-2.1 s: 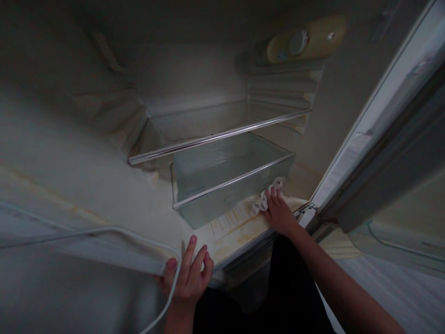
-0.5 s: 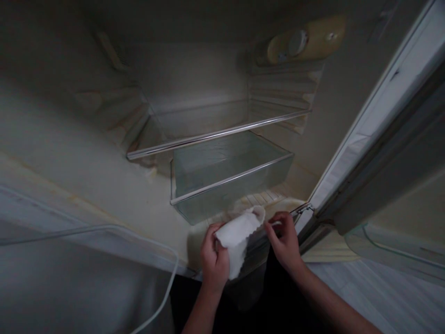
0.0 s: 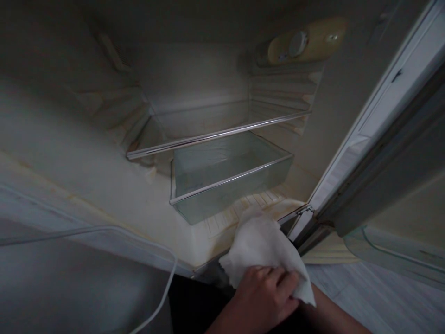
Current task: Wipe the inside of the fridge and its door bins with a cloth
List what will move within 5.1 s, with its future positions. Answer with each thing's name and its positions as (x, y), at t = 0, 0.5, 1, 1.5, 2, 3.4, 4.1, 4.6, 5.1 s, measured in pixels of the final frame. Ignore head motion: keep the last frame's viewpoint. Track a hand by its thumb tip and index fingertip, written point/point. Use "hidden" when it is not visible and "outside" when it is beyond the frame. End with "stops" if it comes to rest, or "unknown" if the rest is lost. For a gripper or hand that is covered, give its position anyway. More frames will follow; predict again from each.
white cleaning cloth: (263, 250) (238, 223) (256, 213) (272, 202) (275, 200) (435, 325) outside outside outside
fridge door with clear bins: (407, 183) (407, 183) (407, 183) (407, 183) (407, 183) (407, 183) outside outside outside
left hand: (297, 302)/(294, 281) (233, 264)/(234, 256) (192, 248)/(193, 243) (188, 254)/(186, 243) (192, 243)/(189, 236) outside (424, 275)/(385, 254) (422, 282)/(380, 257) (423, 278)/(383, 256)

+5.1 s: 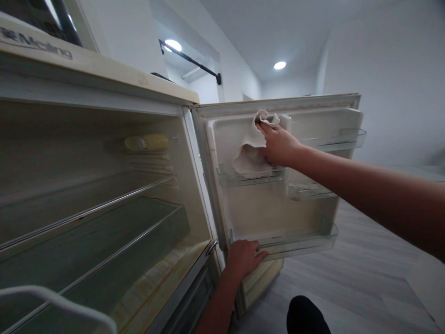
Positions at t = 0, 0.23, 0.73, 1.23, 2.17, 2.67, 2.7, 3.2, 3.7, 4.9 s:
white cleaning cloth: (257, 147) (237, 146) (250, 146) (226, 143) (224, 163) (250, 164) (247, 164) (235, 167) (248, 167) (215, 182)
right hand: (257, 152)/(251, 139) (243, 160)/(232, 140) (260, 154)/(245, 141) (231, 160)/(219, 144) (233, 170)/(227, 170) (251, 171)/(247, 174) (249, 171)/(246, 175) (248, 177)/(240, 178) (267, 171)/(257, 172) (222, 180)/(215, 172)

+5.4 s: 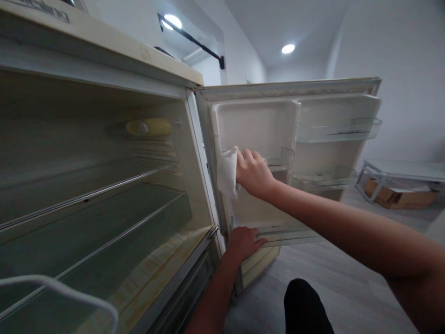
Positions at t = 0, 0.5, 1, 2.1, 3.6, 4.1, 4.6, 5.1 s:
white cleaning cloth: (229, 171) (231, 171) (276, 168) (225, 169) hidden (245, 144) (245, 155) (227, 190)
right hand: (238, 165)/(230, 160) (243, 165)/(236, 163) (281, 164)/(276, 166) (225, 164)/(225, 163) unknown

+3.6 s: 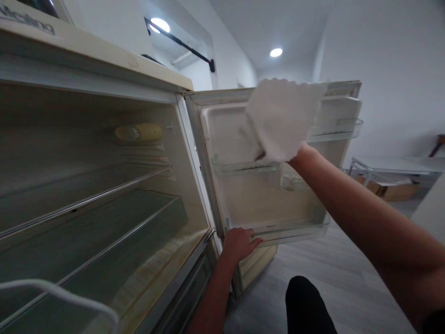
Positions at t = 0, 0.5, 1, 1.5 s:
white cleaning cloth: hidden (237, 146) (238, 157) (220, 192)

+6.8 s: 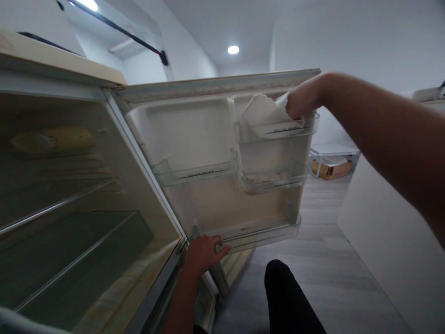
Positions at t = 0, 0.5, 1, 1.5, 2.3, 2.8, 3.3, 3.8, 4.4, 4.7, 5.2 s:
white cleaning cloth: (269, 113) (270, 127) (271, 145) (257, 150) (262, 131) (279, 128) (257, 159) (256, 159) (248, 161) (273, 156) (251, 164)
left hand: (230, 246)/(220, 246) (230, 245)/(220, 246) (230, 245)/(220, 245) (231, 243)/(222, 244) (232, 240)/(221, 246) (234, 236)/(222, 245) (229, 248)/(216, 254) (230, 246)/(217, 253) (231, 244)/(218, 251) stops

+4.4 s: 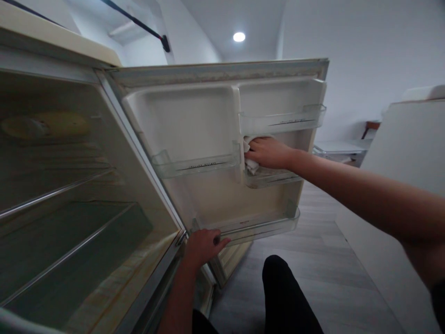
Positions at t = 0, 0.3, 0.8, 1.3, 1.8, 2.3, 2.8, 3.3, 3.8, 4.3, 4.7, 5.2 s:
white cleaning cloth: (251, 156) (277, 151) (254, 159) (271, 159) (254, 169) (259, 162) (264, 154) (252, 186) (245, 171) (278, 167) (279, 171) (249, 174)
right hand: (251, 156)/(244, 155) (281, 156)/(274, 148) (252, 170)/(248, 166) (268, 164)/(268, 166) (261, 175)/(251, 176) unknown

